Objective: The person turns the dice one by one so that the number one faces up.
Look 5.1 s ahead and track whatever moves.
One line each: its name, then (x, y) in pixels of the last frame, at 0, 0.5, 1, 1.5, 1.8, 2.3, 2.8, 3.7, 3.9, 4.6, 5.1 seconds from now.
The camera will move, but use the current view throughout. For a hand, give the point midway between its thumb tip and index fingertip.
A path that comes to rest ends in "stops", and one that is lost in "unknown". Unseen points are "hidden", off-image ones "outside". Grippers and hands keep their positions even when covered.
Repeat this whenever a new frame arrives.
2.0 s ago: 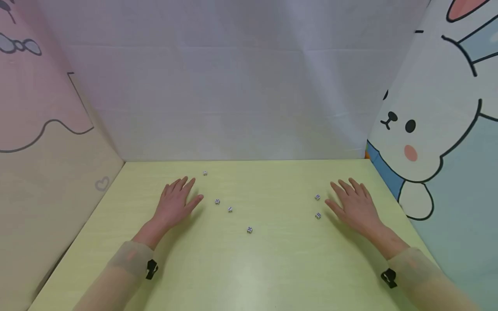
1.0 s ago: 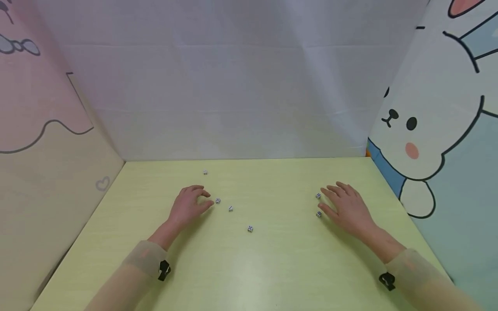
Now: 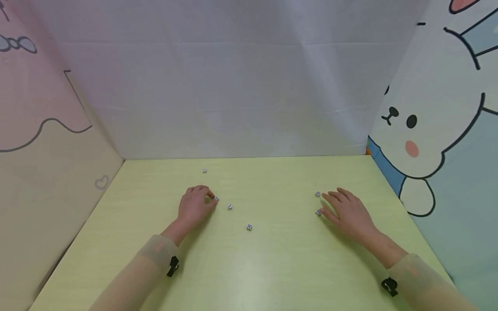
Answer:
small white die: (216, 199) (215, 199) (215, 199) (215, 200) (215, 200) (213, 201) (204, 203) stops
left hand: (214, 201) (212, 202) (213, 203) (212, 203) (212, 202) (210, 204) (201, 205) stops
right hand: (322, 203) (323, 205) (322, 208) (322, 209) (323, 209) (323, 209) (323, 209) (320, 210) (320, 210) (319, 211) (315, 212)

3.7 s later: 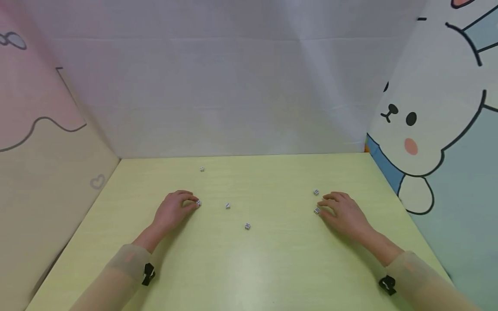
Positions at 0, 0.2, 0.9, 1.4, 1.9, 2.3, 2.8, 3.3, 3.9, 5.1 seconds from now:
small white die: (317, 211) (317, 211) (317, 210) (313, 209) (295, 202) (286, 203) stops
right hand: (318, 209) (319, 209) (317, 210) (314, 210) (296, 205) (287, 205) (286, 205) (290, 203) (288, 203) (285, 205)

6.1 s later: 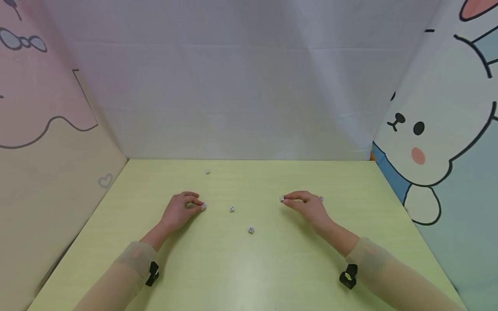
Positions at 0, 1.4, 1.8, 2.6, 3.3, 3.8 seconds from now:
small white die: (282, 199) (278, 211) stops
right hand: (282, 200) (278, 214) stops

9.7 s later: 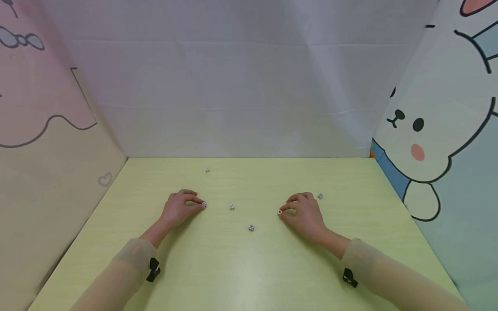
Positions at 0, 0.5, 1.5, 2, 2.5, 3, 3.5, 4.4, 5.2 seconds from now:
small white die: (279, 212) (280, 211) (279, 186) (279, 181) stops
right hand: (279, 214) (279, 214) (279, 187) (278, 181) (278, 179) (277, 180) (290, 174) (324, 186) (322, 195)

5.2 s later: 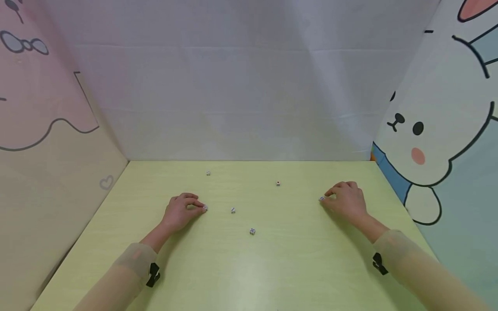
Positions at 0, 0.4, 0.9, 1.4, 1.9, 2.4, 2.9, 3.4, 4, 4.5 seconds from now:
small white die: (321, 200) (321, 200) (321, 199) (309, 187) (290, 193) (280, 209) (281, 216) stops
right hand: (323, 199) (322, 200) (321, 200) (309, 190) (291, 196) (281, 212) (281, 218) (285, 213) (281, 217) (281, 217)

